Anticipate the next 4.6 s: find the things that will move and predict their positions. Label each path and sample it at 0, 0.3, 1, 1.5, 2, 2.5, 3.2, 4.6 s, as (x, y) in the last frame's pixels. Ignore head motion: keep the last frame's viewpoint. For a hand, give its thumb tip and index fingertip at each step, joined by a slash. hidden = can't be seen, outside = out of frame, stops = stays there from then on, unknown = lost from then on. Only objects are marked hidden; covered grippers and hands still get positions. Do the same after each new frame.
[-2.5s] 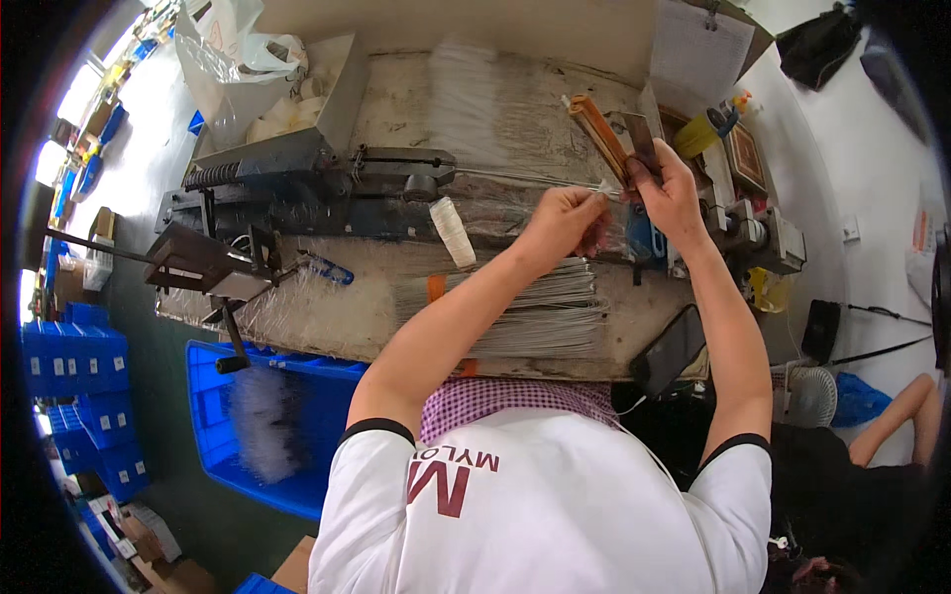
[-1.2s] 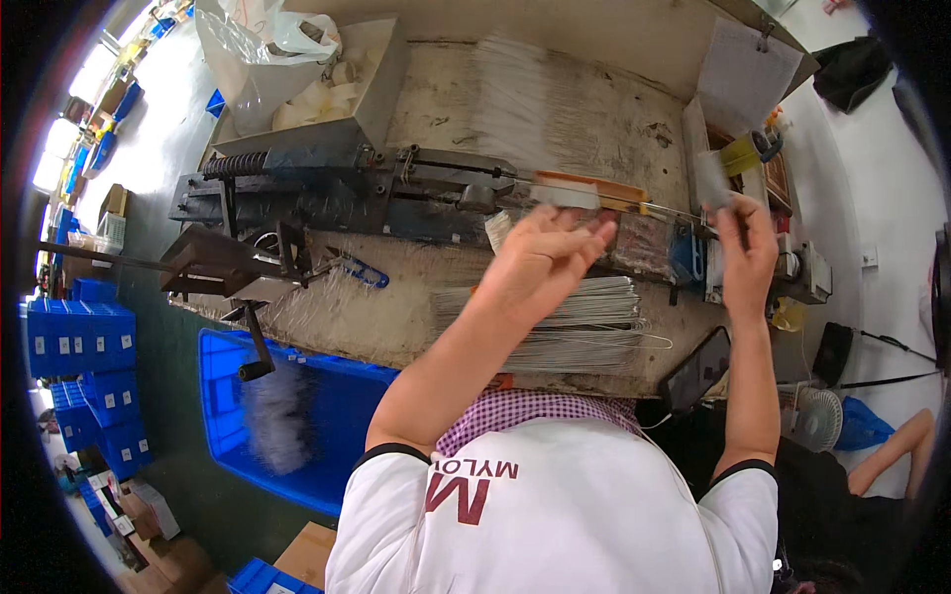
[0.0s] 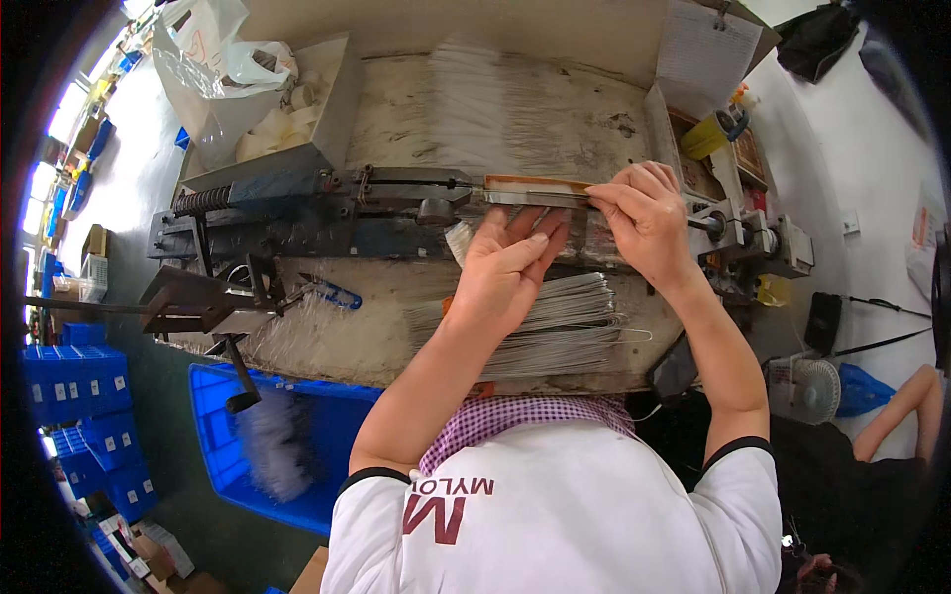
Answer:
flat metal comb: (562, 199) (574, 193) (529, 196) (532, 195) (515, 197) (525, 193) (532, 180) (618, 200)
small tuft of white bristles: (511, 198) (521, 199) hidden hidden (513, 191) (517, 194) (522, 199) (534, 200)
right hand: (603, 200)/(599, 192) (614, 202)/(613, 195) (575, 195)/(576, 189) (580, 193)/(581, 189) (561, 206)/(556, 197) (567, 189)/(566, 182) (579, 190)/(577, 182) (646, 221)/(637, 194)

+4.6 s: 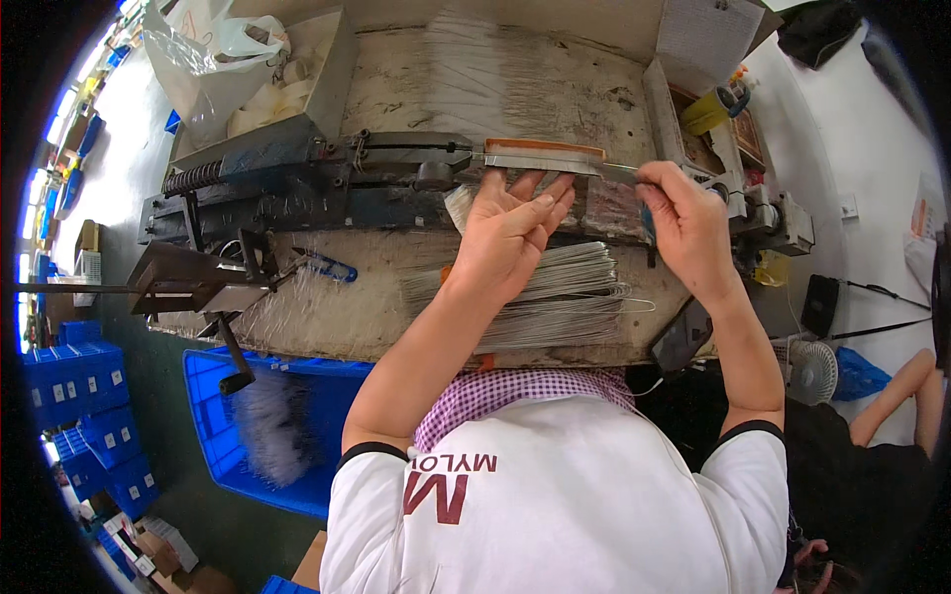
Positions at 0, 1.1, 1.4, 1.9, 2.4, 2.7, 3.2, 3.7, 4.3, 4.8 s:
wooden slotted bristle holder: (544, 153) (544, 159) (537, 167) (555, 204) stops
flat metal comb: (621, 168) (580, 163) (606, 149) (659, 285) (808, 221) (700, 134) (617, 118) (583, 76) (622, 174) (506, 156)
wrapped white bristle bundle: (459, 208) (459, 208) (459, 208) (459, 208) (459, 208) (459, 208) (377, 197) (432, 221) stops
black lever handle: (236, 382) (236, 382) (236, 382) (236, 382) (203, 394) (234, 383) stops
folded metal brush wire: hidden hidden hidden hidden hidden (563, 57) (555, 106) (561, 127) (571, 165) (567, 164)
small tuft of white bristles: (538, 163) (537, 168) (568, 166) (568, 166) (568, 166) (568, 166) hidden hidden hidden hidden
left hand: (549, 195)/(522, 151) (546, 197)/(531, 158) (539, 194)/(517, 152) (497, 292)/(493, 247) (195, 372)/(188, 378) (345, 313)/(292, 305) (333, 204)/(368, 233) (510, 189)/(531, 168) (471, 150)/(504, 157) (447, 220)/(485, 221)
right hand: (650, 190)/(641, 162) (608, 217)/(593, 165) (634, 215)/(627, 160) (663, 309)/(665, 289) (798, 229)/(796, 219) (692, 138)/(692, 120) (618, 134)/(621, 121) (598, 90)/(587, 79) (637, 171)/(627, 154) (504, 162)/(496, 152)

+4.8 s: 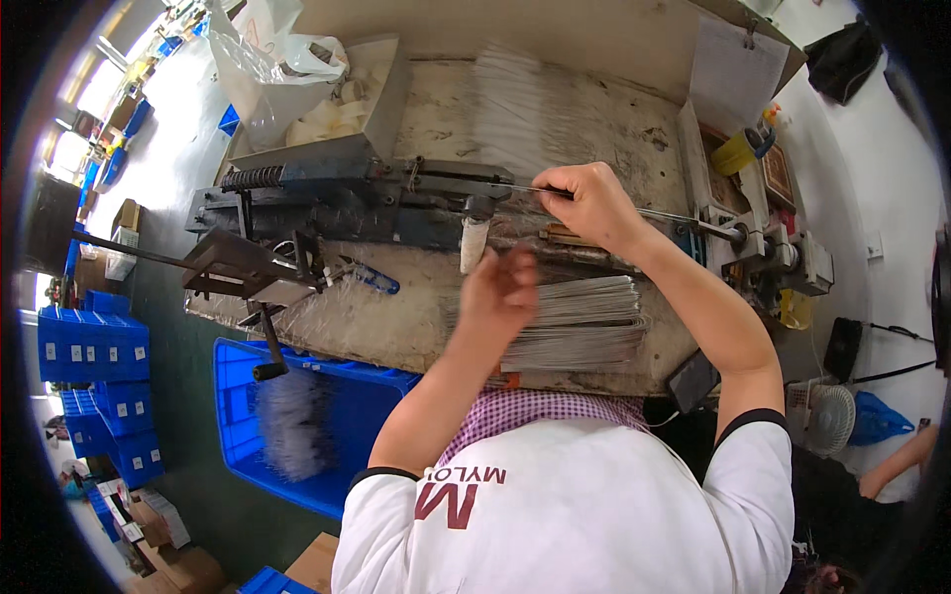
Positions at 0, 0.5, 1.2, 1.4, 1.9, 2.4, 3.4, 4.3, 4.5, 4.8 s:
wooden slotted bristle holder: (572, 236) (572, 236) (592, 239) (586, 234) (659, 152) (595, 186) (583, 195) (574, 188) stops
flat metal comb: (547, 190) (533, 178) (626, 228) (621, 220) (688, 163) (621, 167) (649, 210) (568, 197) (597, 203) (566, 196)
wrapped white bristle bundle: (474, 244) (498, 237) stops
small tuft of white bristles: hidden hidden (338, 269) (328, 271) (610, 204) (566, 192) (564, 201) (555, 199) stops
left hand: (489, 245)/(524, 248) (527, 243)/(509, 229) (338, 272)/(355, 276) (329, 275)/(347, 278) (606, 220)/(616, 237) (572, 195)/(585, 217) (583, 233)/(582, 202) (588, 236)/(579, 190) stops
right hand: (545, 196)/(538, 185) (547, 189)/(543, 180) (624, 238)/(622, 223) (628, 232)/(627, 224) (690, 180)/(688, 174) (638, 180)/(645, 182) (681, 204)/(678, 195) (612, 197)/(612, 190) (635, 207)/(635, 198) (607, 198)/(606, 190)

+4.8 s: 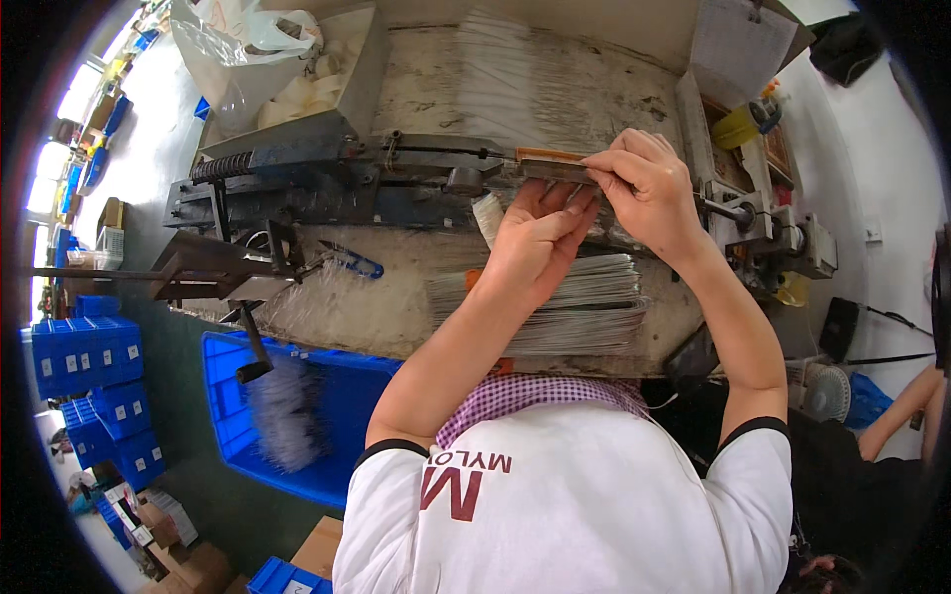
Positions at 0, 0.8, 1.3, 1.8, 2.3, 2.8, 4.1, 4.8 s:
wooden slotted bristle holder: (565, 159) (565, 163) (572, 164) (574, 164) (572, 164) (569, 163) (589, 222) (589, 222)
flat metal comb: (557, 171) (560, 188) (608, 161) (606, 167) (606, 178) (634, 174) (649, 262) (660, 289)
black lever handle: (254, 371) (254, 371) (254, 371) (254, 371) (254, 371) (254, 371) (254, 371) (233, 380)
small tuft of white bristles: (546, 173) (554, 172) (565, 174) (569, 174) (563, 172) (565, 173) (584, 169) (584, 169)
left hand: (577, 210)/(568, 166) (577, 208)/(566, 168) (576, 208)/(560, 164) (573, 203)/(561, 162) (574, 204)/(557, 162) (574, 204)/(554, 163) (584, 277)/(565, 239) (222, 352)/(188, 393)
right hand: (602, 173)/(601, 164) (609, 195)/(602, 187) (652, 171)/(650, 162) (649, 179)/(650, 170) (647, 188)/(642, 180) (657, 204)/(647, 168) (652, 291)/(657, 267) (677, 302)/(671, 292)

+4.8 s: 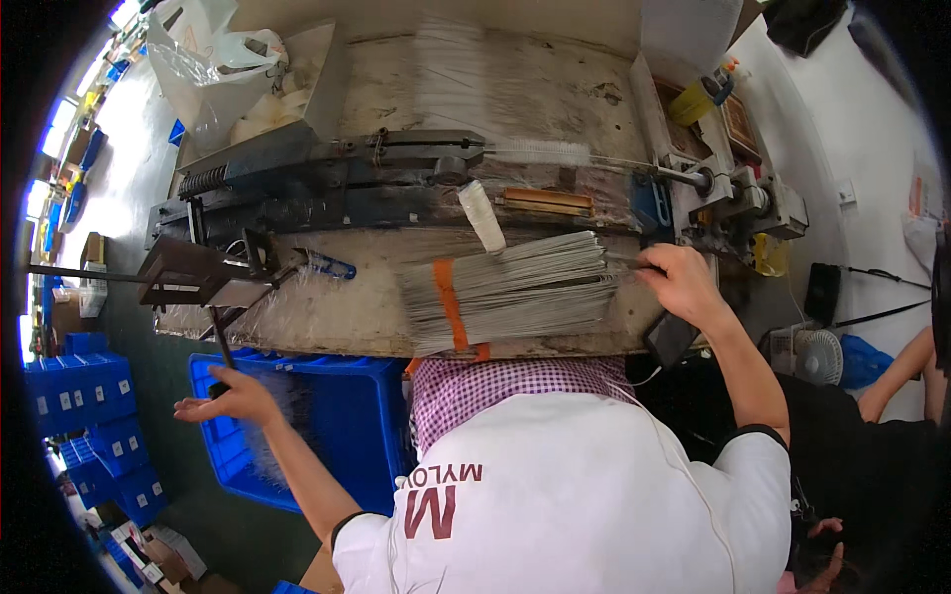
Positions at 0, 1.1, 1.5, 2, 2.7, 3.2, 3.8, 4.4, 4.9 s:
wooden slotted bristle holder: (548, 200) (548, 200) (548, 200) (548, 200) (548, 200) (548, 200) (531, 202) (554, 206) (606, 109)
flat metal comb: (630, 263) (604, 112) (542, 8) (627, 130) (536, 152) (496, 147) (522, 198) (583, 188) (645, 114)
wrapped white bristle bundle: (481, 217) (439, 183) (433, 206) (433, 206) (433, 206) (448, 187) (451, 207) stops
black lever handle: (220, 391) (236, 375) stops
folded metal brush wire: (572, 261) (499, 75) outside (570, 123) (555, 159) stops
small tuft of white bristles: hidden hidden hidden hidden hidden hidden (283, 268) (279, 276) (607, 163)
left hand: (207, 363)/(177, 406) (409, 173)/(432, 210) (433, 273)/(493, 250) (494, 113)/(514, 113) (479, 177)/(511, 177) (426, 193)/(453, 182) (350, 252)/(357, 251) (288, 276)/(307, 276) (601, 168)/(608, 187)
right hand: (648, 274)/(642, 264) (606, 139)/(612, 139) (548, 33)/(557, 34) (664, 130)/(648, 120) (524, 159)/(515, 148) (495, 155)/(490, 146) (559, 220)/(535, 196) (595, 201)/(596, 193) (633, 126)/(629, 124)

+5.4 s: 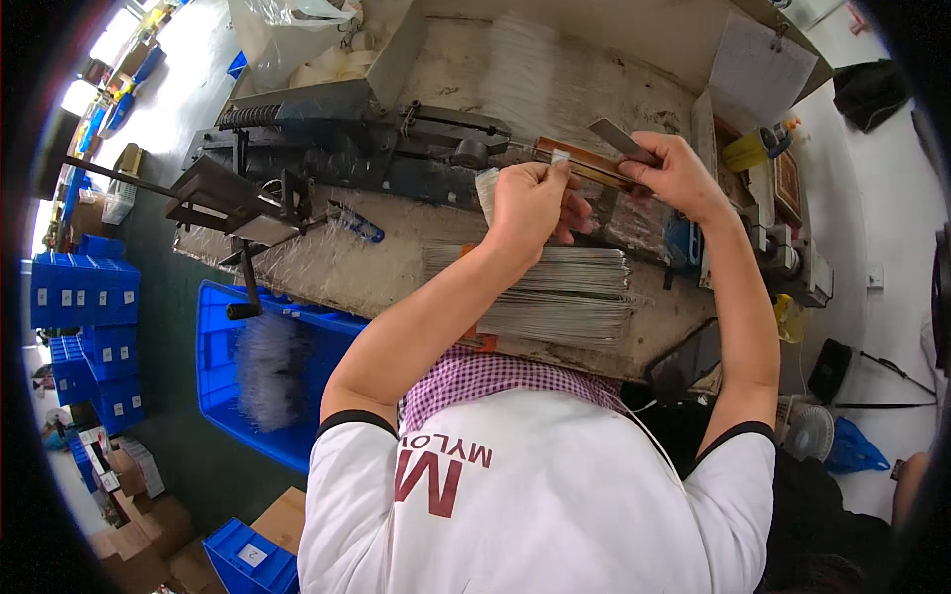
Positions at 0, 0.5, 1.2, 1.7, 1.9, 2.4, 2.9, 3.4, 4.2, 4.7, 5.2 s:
flat metal comb: (621, 141) (702, 116) (547, 166) (563, 160) (581, 168) (563, 162) (562, 159) (562, 152) (602, 162) (610, 168) (626, 177)
left hand: (567, 160)/(578, 186) (583, 175)/(590, 173) (581, 210)/(584, 168) (581, 203)/(580, 158) (580, 203)/(578, 158) (579, 198)/(577, 160) (579, 197)/(577, 164) (582, 193)/(580, 161) (579, 197)/(570, 156) stops
right hand: (624, 164)/(628, 162) (688, 139)/(681, 142) (586, 185)/(582, 172) (605, 167)/(606, 158) (622, 177)/(623, 167) (607, 168)/(606, 161) (603, 163)/(600, 158) (610, 166)/(604, 159) (643, 175)/(642, 166) (654, 181)/(650, 171) (643, 218)/(642, 169)

